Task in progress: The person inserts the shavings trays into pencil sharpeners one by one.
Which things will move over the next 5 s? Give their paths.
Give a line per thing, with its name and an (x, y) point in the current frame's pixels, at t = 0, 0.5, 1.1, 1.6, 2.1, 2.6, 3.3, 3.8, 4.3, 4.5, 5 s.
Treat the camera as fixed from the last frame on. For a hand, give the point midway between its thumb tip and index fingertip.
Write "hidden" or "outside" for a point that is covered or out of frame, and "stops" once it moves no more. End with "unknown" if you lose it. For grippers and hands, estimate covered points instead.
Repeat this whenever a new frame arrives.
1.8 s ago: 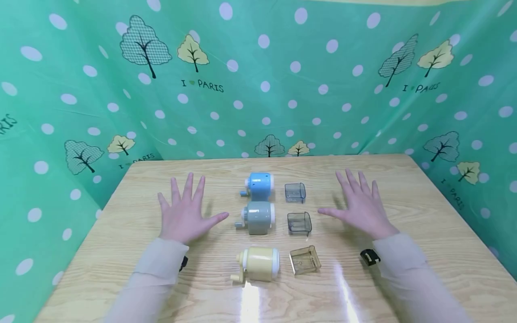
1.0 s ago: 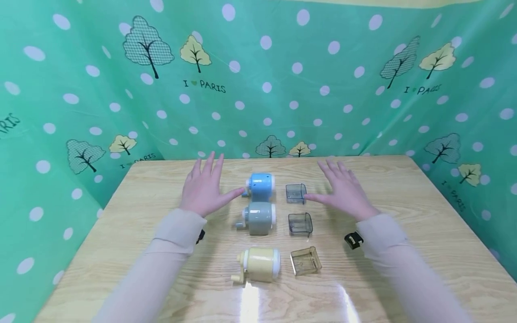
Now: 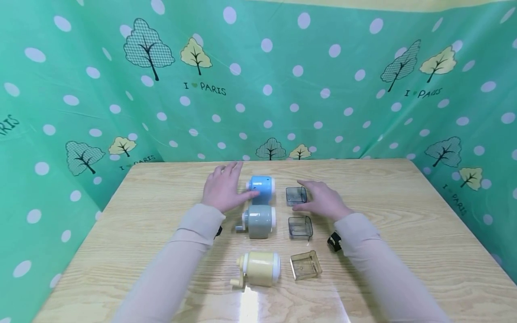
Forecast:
clear blue-gray shavings tray: (296, 196) (296, 197) (295, 198) (294, 198) (290, 198) (282, 196) (279, 193) stops
left hand: (247, 177) (255, 181) (262, 186) (264, 192) stops
right hand: (293, 194) (293, 198) (294, 199) (293, 200) (290, 201) (282, 199) (274, 197) stops

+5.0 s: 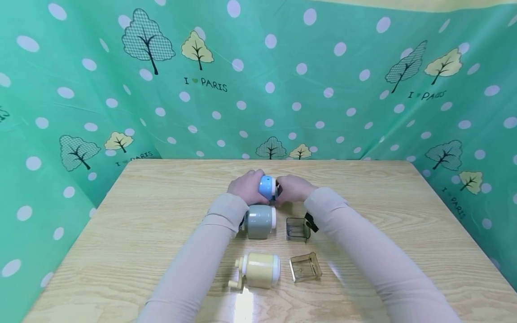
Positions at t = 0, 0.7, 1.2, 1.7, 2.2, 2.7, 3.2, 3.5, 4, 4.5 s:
right hand: (273, 200) (270, 199) (272, 197) (271, 197) (269, 196) (270, 195) (272, 195) (276, 191) (279, 187) (287, 197)

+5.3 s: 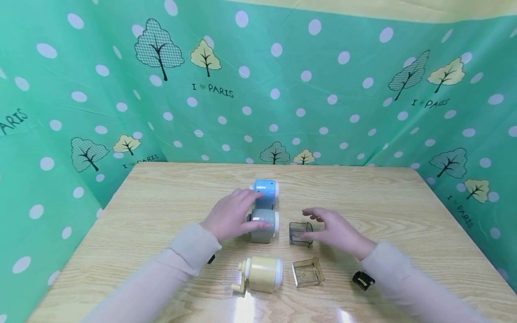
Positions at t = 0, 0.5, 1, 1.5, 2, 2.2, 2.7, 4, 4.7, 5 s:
clear dark gray shavings tray: (301, 233) (301, 234) (302, 233) (301, 233) (301, 234) (298, 234) (291, 233) (284, 231) stops
left hand: (263, 212) (262, 221) (261, 226) stops
right hand: (299, 224) (303, 234) (305, 235) (304, 236) (303, 236) (301, 235) (293, 234) (283, 232) stops

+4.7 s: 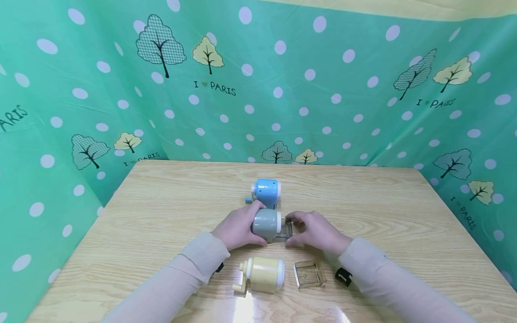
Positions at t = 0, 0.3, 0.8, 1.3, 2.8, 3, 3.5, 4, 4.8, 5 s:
right hand: (282, 232) (282, 232) (280, 232) (279, 231) (270, 233) stops

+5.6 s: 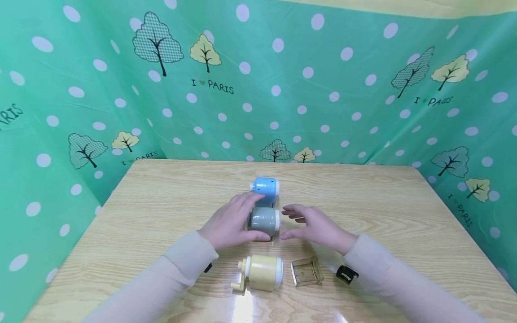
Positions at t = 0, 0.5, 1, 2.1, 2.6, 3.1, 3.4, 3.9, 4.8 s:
clear amber shavings tray: (306, 271) (306, 271) (306, 271) (306, 271) (306, 272) (306, 272) (306, 272) (304, 271) (294, 276)
left hand: (263, 217) (266, 227) (269, 253) (272, 272) (274, 273) (273, 276) stops
right hand: (279, 223) (286, 235) (294, 253) (308, 275) (308, 276) (307, 277) (307, 276) (306, 276) (295, 281)

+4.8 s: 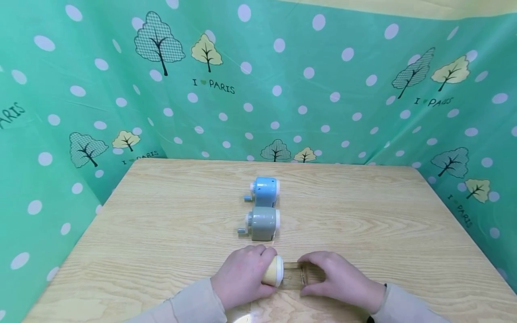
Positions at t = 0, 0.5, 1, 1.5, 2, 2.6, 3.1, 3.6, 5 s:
clear amber shavings tray: (294, 275) (291, 276) (289, 275) (290, 275) (289, 274) (288, 275) (287, 276) stops
right hand: (295, 280) (291, 282) (288, 281) (287, 280) (284, 280) (283, 281) (280, 282) (279, 281) (272, 284)

